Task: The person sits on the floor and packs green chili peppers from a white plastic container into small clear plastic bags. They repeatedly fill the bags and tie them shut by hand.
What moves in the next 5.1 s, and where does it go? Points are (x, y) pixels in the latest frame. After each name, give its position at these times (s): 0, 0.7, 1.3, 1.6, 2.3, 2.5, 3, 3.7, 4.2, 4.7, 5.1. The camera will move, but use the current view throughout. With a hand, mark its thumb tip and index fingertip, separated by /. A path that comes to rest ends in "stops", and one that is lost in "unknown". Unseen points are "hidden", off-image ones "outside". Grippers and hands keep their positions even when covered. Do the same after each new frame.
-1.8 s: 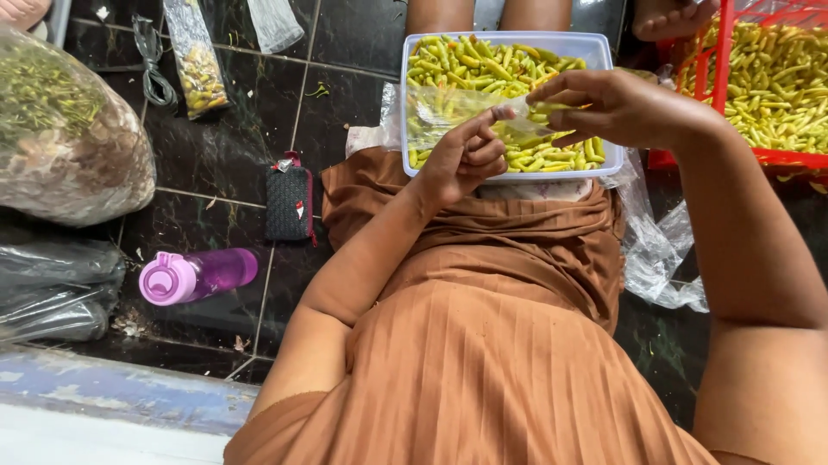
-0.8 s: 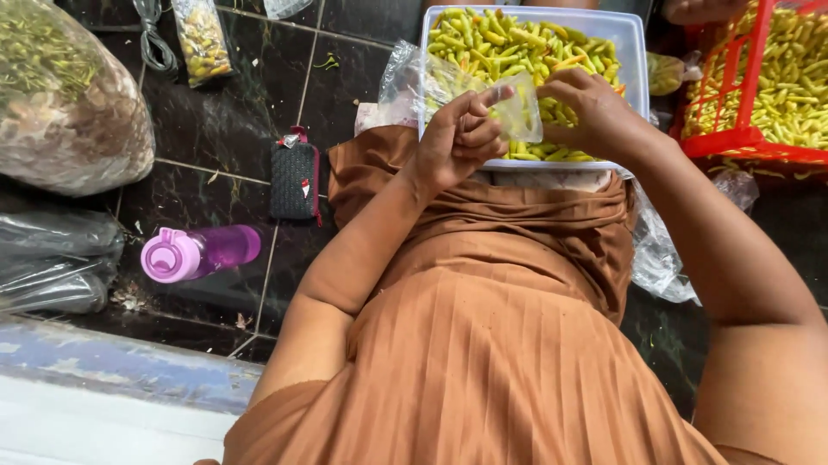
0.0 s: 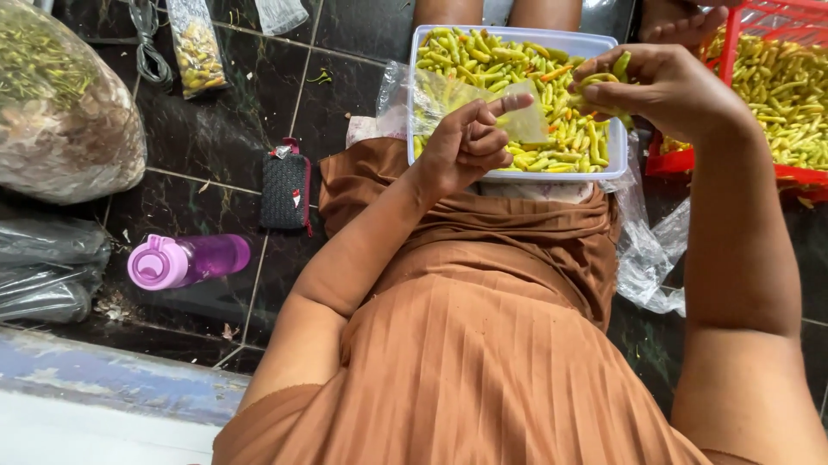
small clear plastic chili bag: (466, 103) (470, 109) (477, 107) (482, 110) (500, 110) (508, 106) (518, 110) stops
handful of green chili peppers: (608, 85) (572, 106) (553, 112) (550, 96) hidden hidden hidden hidden hidden hidden hidden
handful of green chili peppers: hidden hidden hidden hidden hidden (570, 121) (596, 79) (550, 82) hidden hidden hidden
handful of green chili peppers: hidden hidden hidden hidden hidden hidden hidden hidden hidden (587, 93) (562, 65)
left hand: (495, 119)/(532, 102) (499, 122)/(532, 110) (503, 123)/(544, 108) (492, 115)/(530, 100) (487, 115)/(528, 99) (478, 111)/(521, 92) (495, 115)/(540, 97) (490, 117)/(532, 96) (472, 111)/(514, 92) stops
right hand: (588, 92)/(575, 80) (575, 79)/(545, 93) (554, 136)/(544, 118) (556, 113)/(534, 86) (521, 158)/(529, 113) (551, 136)/(551, 120) (591, 106)/(567, 85) (563, 92)/(543, 51) (536, 128)/(528, 101) (576, 113)/(570, 92) (572, 78)/(557, 59)

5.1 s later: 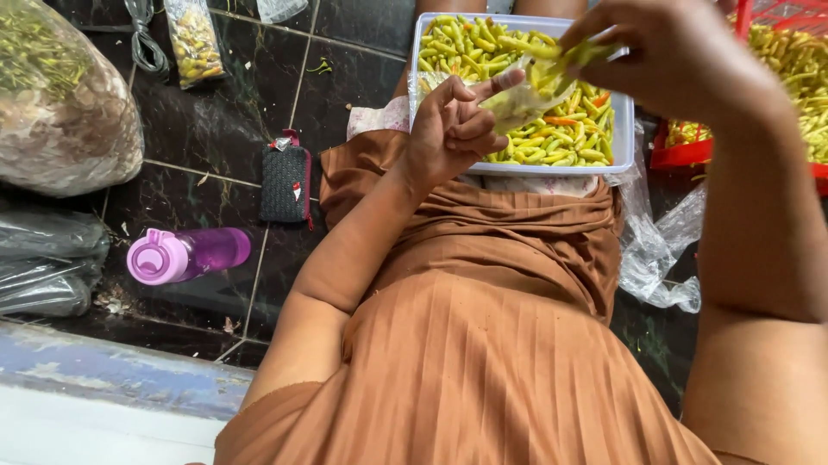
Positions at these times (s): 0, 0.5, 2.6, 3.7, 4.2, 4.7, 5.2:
small clear plastic chili bag: (520, 98) (512, 104) (543, 76) (533, 99) (513, 142) (599, 121) (553, 143)
handful of green chili peppers: (569, 54) (548, 83) hidden hidden hidden hidden hidden
left hand: (474, 96)/(518, 79) (471, 99)/(515, 85) (473, 82)/(524, 45) (515, 115)/(501, 128) (522, 170)/(505, 182) (610, 232)/(620, 208) (558, 169)/(586, 168)
right hand: (579, 69)/(565, 49) (560, 89)/(531, 71) (596, 27)/(600, 17) (570, 60)/(551, 46) (638, 203)/(612, 228) (575, 182)/(567, 203) (584, 137)/(581, 125)

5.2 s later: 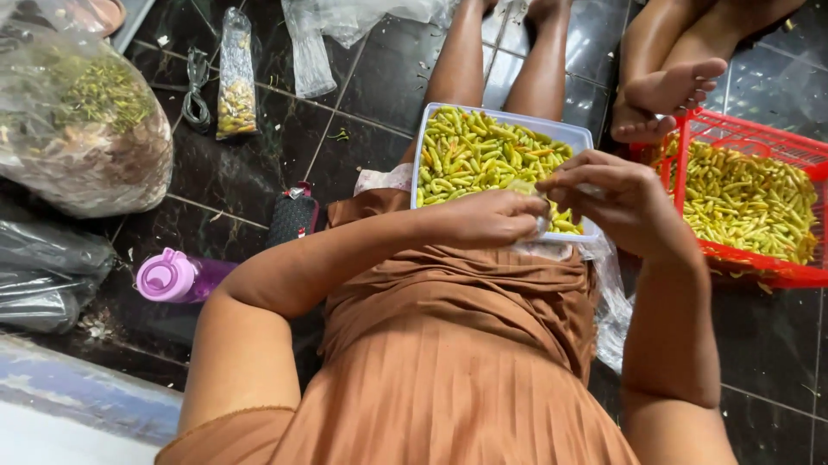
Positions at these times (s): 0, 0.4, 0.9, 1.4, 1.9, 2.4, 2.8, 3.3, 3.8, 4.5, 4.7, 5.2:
small clear plastic chili bag: (528, 204) (493, 221) (521, 209) (507, 234) (511, 225) (497, 220) (497, 235) (546, 243) (624, 193) (624, 193) (625, 79) outside
small clear plastic chili bag: (609, 178) (609, 178) (609, 178) (609, 178) (609, 178) (609, 178) (609, 178) (609, 178) (609, 178) (621, 211) (627, 120) (426, 13)
left hand: (532, 226)/(556, 229) (502, 200)/(527, 195) (511, 212)/(534, 199) (500, 238)/(511, 242) (501, 240)/(503, 250) (499, 231)/(499, 246) (487, 231)/(482, 241) (499, 229)/(529, 228) (496, 225)/(511, 236) (494, 227)/(505, 240) (499, 233)/(507, 244) (481, 247)/(493, 260)
right hand: (551, 200)/(549, 190) (519, 205)/(517, 192) (517, 206)/(525, 201) (523, 253)/(534, 241) (514, 233)/(553, 206) (501, 238)/(524, 206) (494, 244)/(521, 248) (587, 240)/(623, 251) (658, 183)/(653, 170) (623, 182)/(628, 178) (644, 79)/(649, 64) outside

